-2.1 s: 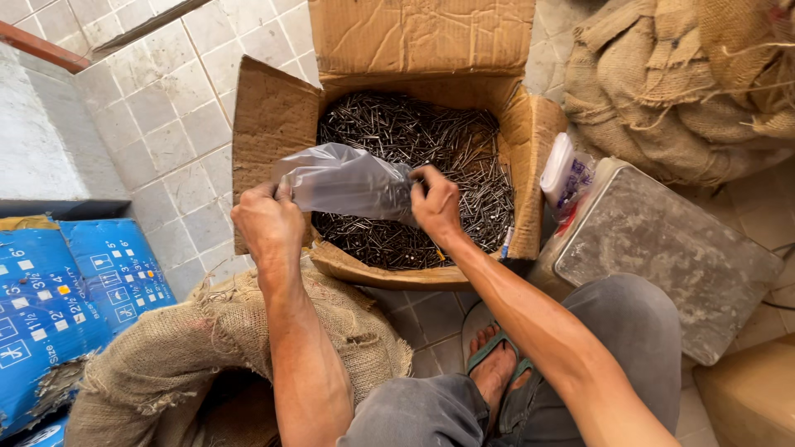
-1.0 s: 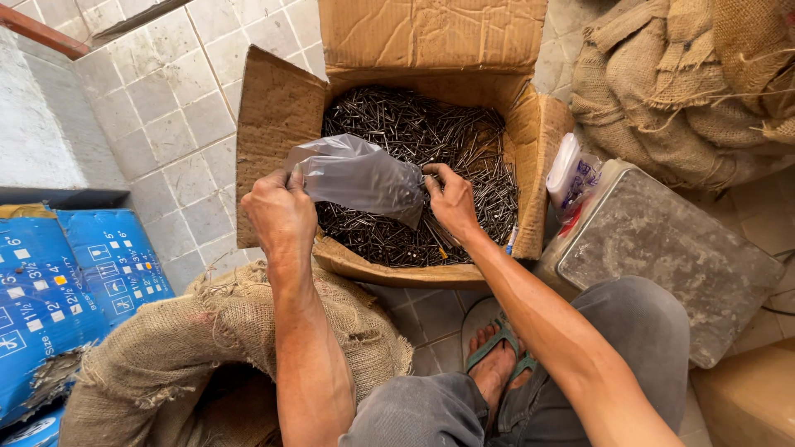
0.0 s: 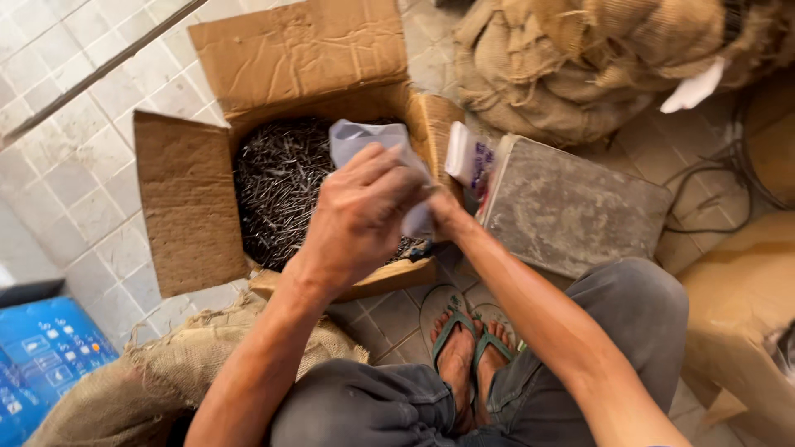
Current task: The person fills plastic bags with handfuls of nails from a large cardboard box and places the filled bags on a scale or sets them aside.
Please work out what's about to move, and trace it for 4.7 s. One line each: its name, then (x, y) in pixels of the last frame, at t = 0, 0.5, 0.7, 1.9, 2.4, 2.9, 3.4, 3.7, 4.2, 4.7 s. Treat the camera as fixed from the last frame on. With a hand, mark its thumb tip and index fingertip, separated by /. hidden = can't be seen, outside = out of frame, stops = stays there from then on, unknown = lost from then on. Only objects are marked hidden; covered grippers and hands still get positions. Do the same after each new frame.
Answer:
clear plastic bag of nails: (388, 155) (600, 198) (593, 215) (576, 215) (615, 226) (632, 209) (631, 213) (638, 207) (625, 202) (603, 198)
left hand: (436, 191)/(430, 202) (621, 184)/(598, 190) (599, 192)/(585, 200) (535, 205)/(531, 210) (640, 214)/(627, 227) (612, 193)/(597, 210) (590, 208)/(584, 216) (626, 203)/(618, 191) (606, 205)/(604, 203) (590, 187)/(575, 193)
right hand: (417, 196)/(418, 192) (620, 194)/(596, 195) (623, 201)/(628, 208) (638, 224)/(655, 231) (678, 209)/(655, 205) (697, 208)/(709, 217) (651, 254)/(726, 168) (656, 226)/(656, 227) (646, 217)/(654, 202) (637, 214)/(654, 184)

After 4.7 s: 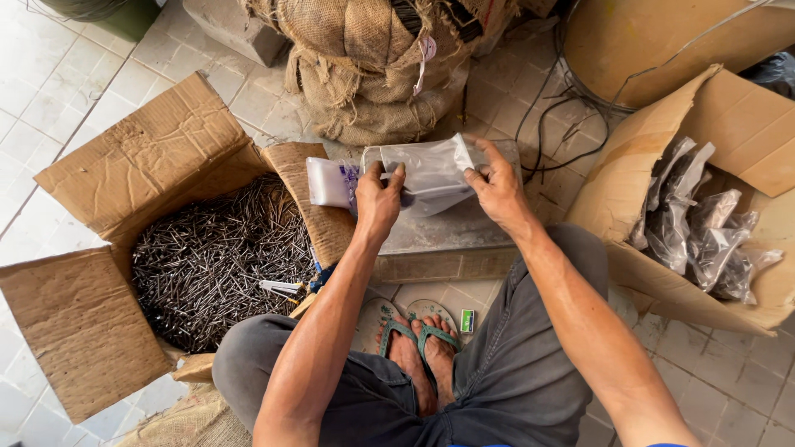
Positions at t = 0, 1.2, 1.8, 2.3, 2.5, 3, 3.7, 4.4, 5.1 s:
clear plastic bag of nails: (430, 175) (430, 193) (430, 200) stops
left hand: (411, 172)/(410, 179) (411, 180)/(402, 196) (410, 191)/(402, 192) (408, 192)/(400, 193) (409, 187)/(396, 188) (422, 200)/(411, 203) (417, 191)/(414, 207) (417, 193)/(389, 205) (417, 220)/(409, 190)
right hand: (462, 177)/(463, 147) (448, 182)/(454, 188) (461, 192)/(446, 191) (452, 223)/(445, 204) (447, 210)/(450, 208) (446, 194)/(449, 196) (448, 213)/(443, 197) (433, 218)/(436, 198) (437, 211)/(445, 203)

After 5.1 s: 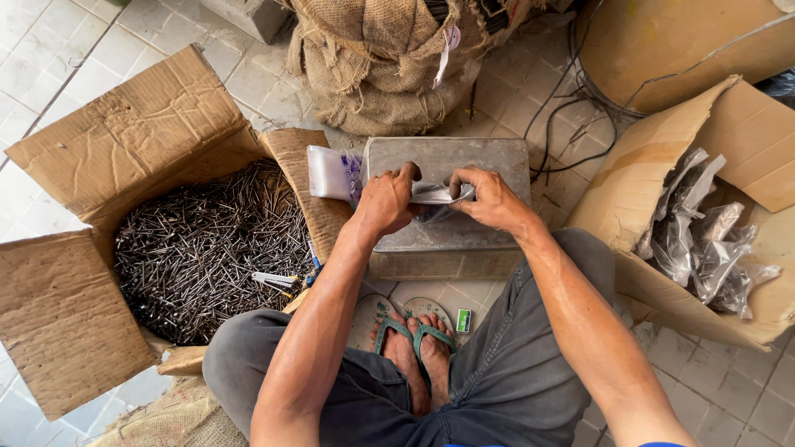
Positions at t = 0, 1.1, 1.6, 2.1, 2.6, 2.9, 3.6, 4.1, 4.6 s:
left hand: (422, 218)/(416, 186) (415, 192)/(407, 196) (418, 194)/(414, 190) (420, 212)/(411, 203) (416, 196)/(406, 195) (418, 194)/(407, 194) (413, 202)/(403, 197) (437, 219)/(421, 206) (420, 206)/(411, 214)
right hand: (446, 211)/(453, 203) (452, 189)/(448, 170) (447, 220)/(442, 187) (444, 211)/(454, 199) (451, 193)/(456, 185) (452, 197)/(452, 186) (450, 228)/(448, 206) (447, 215)/(449, 212) (450, 207)/(443, 201)

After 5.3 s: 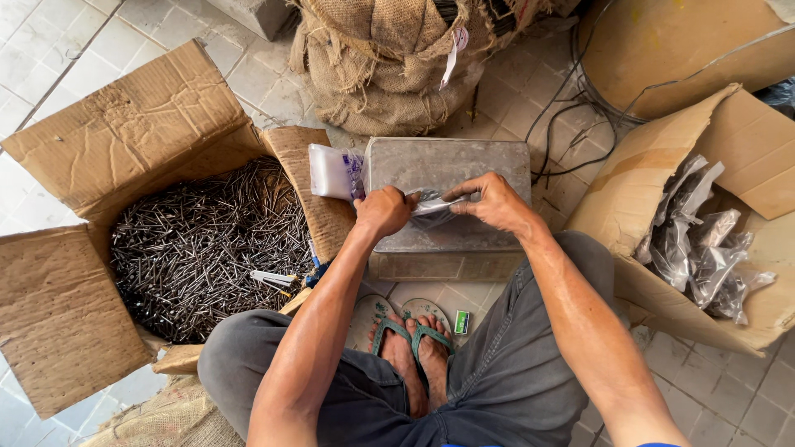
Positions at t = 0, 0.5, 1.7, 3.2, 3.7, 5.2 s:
small metal stapler: (272, 279) (272, 279) (259, 286) (464, 159) (459, 165) (454, 165)
left hand: (415, 200)/(397, 211) (421, 208)/(387, 212) (447, 207)/(442, 207) (447, 197)/(431, 194) (445, 201)/(434, 197) (440, 214)/(433, 203)
right hand: (452, 220)/(446, 207) (449, 210)/(450, 207) (284, 298)/(287, 281) (455, 144)/(459, 168) (451, 156)/(453, 178) (434, 155)/(452, 185)

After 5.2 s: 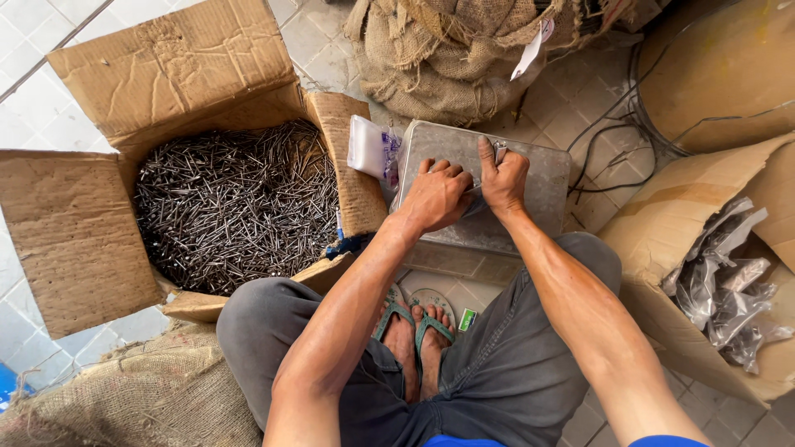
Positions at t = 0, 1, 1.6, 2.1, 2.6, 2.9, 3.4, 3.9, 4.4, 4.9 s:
clear plastic bag of nails: (473, 201) (447, 197) (443, 196) (443, 196) (465, 185) (468, 187) (456, 189) (486, 161) (525, 172) (590, 248)
small metal stapler: (497, 158) (470, 162) (464, 158) (459, 155) (304, 200) (309, 233) stops
left hand: (475, 204)/(470, 192) (444, 195)/(439, 194) (444, 188)/(440, 191) (449, 203)/(446, 185) (461, 189)/(452, 190) (464, 194)/(455, 190) (471, 201)/(452, 179) (474, 156)/(463, 150) (577, 166)/(511, 157) (601, 230)/(570, 221)
right hand: (482, 143)/(492, 177) (457, 150)/(462, 177) (444, 151)/(457, 180) (437, 139)/(454, 174) (277, 212)/(295, 212) (329, 201)/(322, 195) (479, 195)/(479, 186) (520, 149)/(520, 152) (526, 179)/(512, 156) (598, 242)/(591, 233)

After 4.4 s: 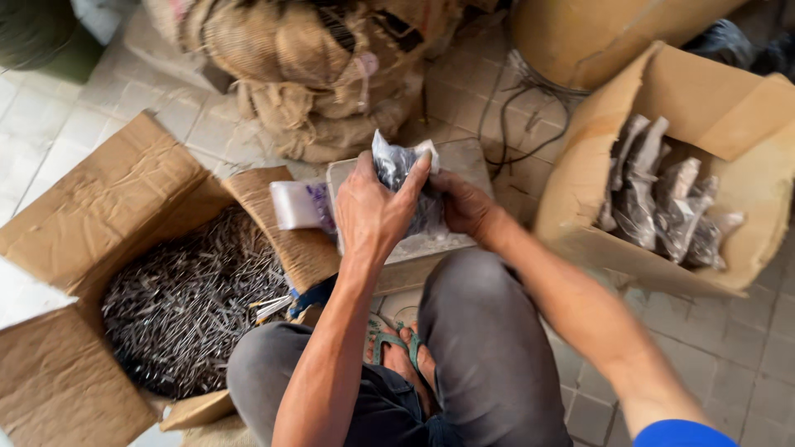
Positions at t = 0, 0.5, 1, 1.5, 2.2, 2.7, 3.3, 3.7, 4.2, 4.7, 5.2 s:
clear plastic bag of nails: (412, 184) (510, 222) (701, 163) (663, 132) hidden hidden hidden hidden hidden hidden hidden
empty clear plastic bag: hidden hidden hidden hidden (287, 197) (236, 202) (170, 296) (177, 335) (145, 360) (142, 352) (172, 360)
left hand: (434, 169)/(387, 179) (495, 208)/(477, 207) (410, 206)/(395, 202) (365, 205)/(353, 202) (163, 224)/(162, 237) (266, 254)/(251, 211) (153, 277)/(151, 281) (153, 340)/(113, 304) (145, 367)/(137, 390) (157, 361)/(164, 355) (211, 358)/(215, 352)
right hand: (424, 186)/(407, 170) (512, 215)/(508, 208) (682, 148)/(728, 147) (649, 118)/(668, 117) (290, 203)/(301, 207) (246, 231)/(253, 239) (189, 256)/(190, 254) (138, 322)/(165, 307) (129, 337)/(132, 335) (159, 338)/(171, 340) (217, 333)/(210, 328)

